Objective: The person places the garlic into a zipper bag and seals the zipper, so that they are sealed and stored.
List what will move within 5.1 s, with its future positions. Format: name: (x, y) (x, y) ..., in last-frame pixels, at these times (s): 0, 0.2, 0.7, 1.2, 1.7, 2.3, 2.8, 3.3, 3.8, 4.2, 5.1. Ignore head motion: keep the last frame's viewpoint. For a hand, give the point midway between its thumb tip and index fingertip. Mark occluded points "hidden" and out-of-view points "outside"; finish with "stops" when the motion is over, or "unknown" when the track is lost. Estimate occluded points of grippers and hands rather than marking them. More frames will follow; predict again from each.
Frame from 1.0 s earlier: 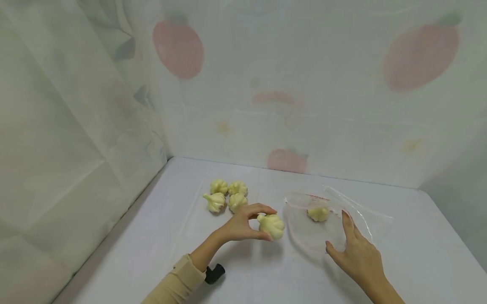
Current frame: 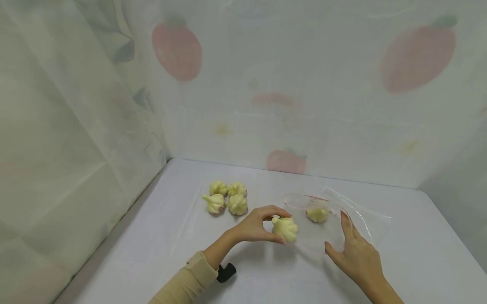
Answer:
garlic bulb: (285, 229) (290, 230) (298, 231) (303, 233) (309, 235) (314, 232) (321, 231) (326, 228) (327, 229) stops
left hand: (282, 231) (287, 232) (295, 233) (299, 235) (306, 238) (312, 234) (319, 231) (326, 228) stops

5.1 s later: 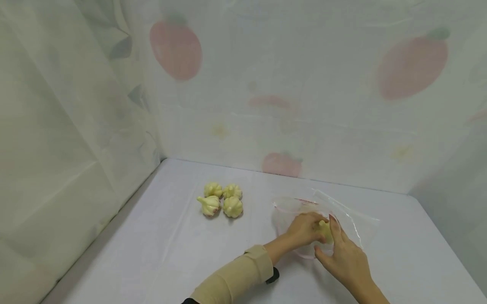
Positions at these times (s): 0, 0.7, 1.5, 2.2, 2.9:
left hand: (324, 232) (323, 235) (321, 236) (319, 234) (299, 234)

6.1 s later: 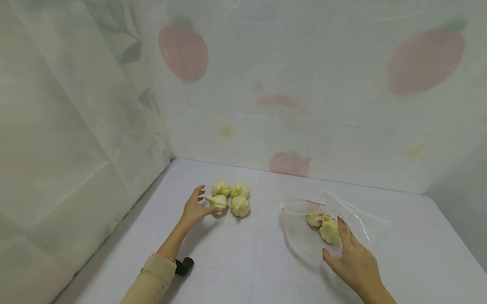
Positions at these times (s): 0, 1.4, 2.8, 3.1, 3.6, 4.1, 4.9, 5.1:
garlic bulb: (218, 203) (214, 201) (209, 204) (210, 204) (215, 205) (221, 205) (227, 206) (228, 207)
left hand: (206, 198) (208, 203) (203, 205) (205, 206) (210, 207) (216, 208) (221, 209) (223, 210)

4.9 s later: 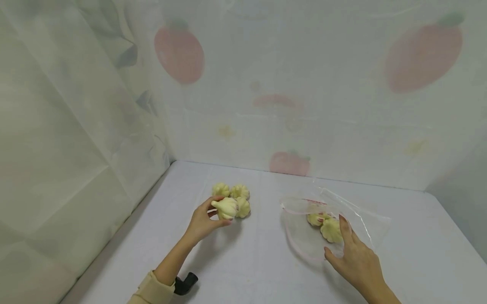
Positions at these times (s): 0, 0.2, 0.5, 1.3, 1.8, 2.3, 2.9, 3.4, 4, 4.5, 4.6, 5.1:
garlic bulb: (227, 208) (228, 208) (231, 210) (241, 216) (249, 221) (255, 224) (264, 229) (271, 232) (285, 236) (298, 238) (299, 238) (310, 239)
left hand: (221, 210) (223, 211) (226, 212) (237, 219) (245, 223) (251, 227) (261, 232) (267, 235) (280, 239) (294, 242) (295, 242) (307, 242)

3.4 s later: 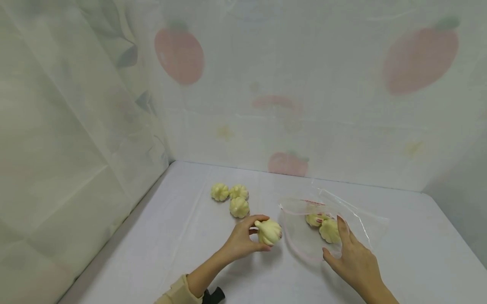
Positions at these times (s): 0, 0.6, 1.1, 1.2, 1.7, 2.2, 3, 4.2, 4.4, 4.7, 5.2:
garlic bulb: (269, 232) (284, 236) (296, 239) (297, 239) (309, 239) (313, 236) (310, 229) (313, 222) stops
left hand: (266, 235) (279, 239) (293, 242) (293, 242) (306, 243) (310, 239) (304, 229) (302, 225) (302, 227) stops

